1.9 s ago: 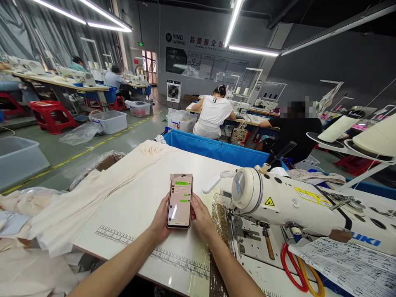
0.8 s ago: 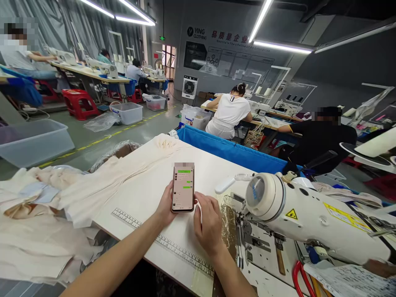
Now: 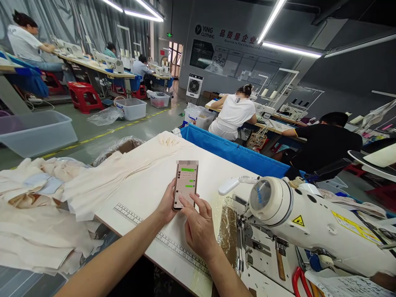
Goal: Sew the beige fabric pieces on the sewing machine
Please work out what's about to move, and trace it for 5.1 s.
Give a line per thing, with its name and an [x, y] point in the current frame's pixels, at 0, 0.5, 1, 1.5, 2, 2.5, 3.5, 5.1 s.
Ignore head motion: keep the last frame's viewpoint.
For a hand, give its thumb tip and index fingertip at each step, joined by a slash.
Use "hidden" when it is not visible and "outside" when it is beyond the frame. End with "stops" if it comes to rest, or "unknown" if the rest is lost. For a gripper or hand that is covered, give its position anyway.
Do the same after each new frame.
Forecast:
smartphone in a reddish case: [185, 186] [185, 185] [185, 186] [186, 186] [187, 188] [190, 192] [191, 193] [192, 195]
left hand: [178, 179]/[192, 179] [177, 179]/[191, 178] [177, 179]/[191, 179] [178, 179]/[192, 180] [180, 181]/[193, 181] [182, 184]/[195, 186] [183, 185]/[196, 186] [187, 184]/[203, 194]
right hand: [190, 219]/[179, 214] [198, 216]/[186, 208] [198, 217]/[185, 209] [194, 218]/[182, 212] [199, 211]/[192, 205] [205, 208]/[202, 201] [206, 207]/[203, 198] unknown

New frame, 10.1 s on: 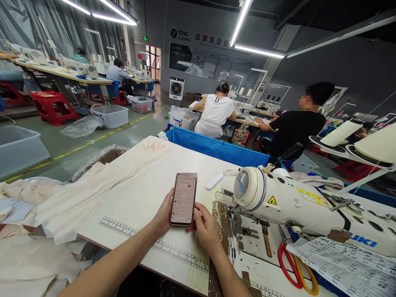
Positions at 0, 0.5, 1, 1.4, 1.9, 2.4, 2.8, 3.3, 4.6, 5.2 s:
right hand: [195, 209]/[189, 202] [195, 208]/[189, 202] [195, 209]/[189, 202] [195, 209]/[189, 202] [194, 211]/[190, 202] [192, 213]/[188, 208] [191, 214]/[188, 209] stops

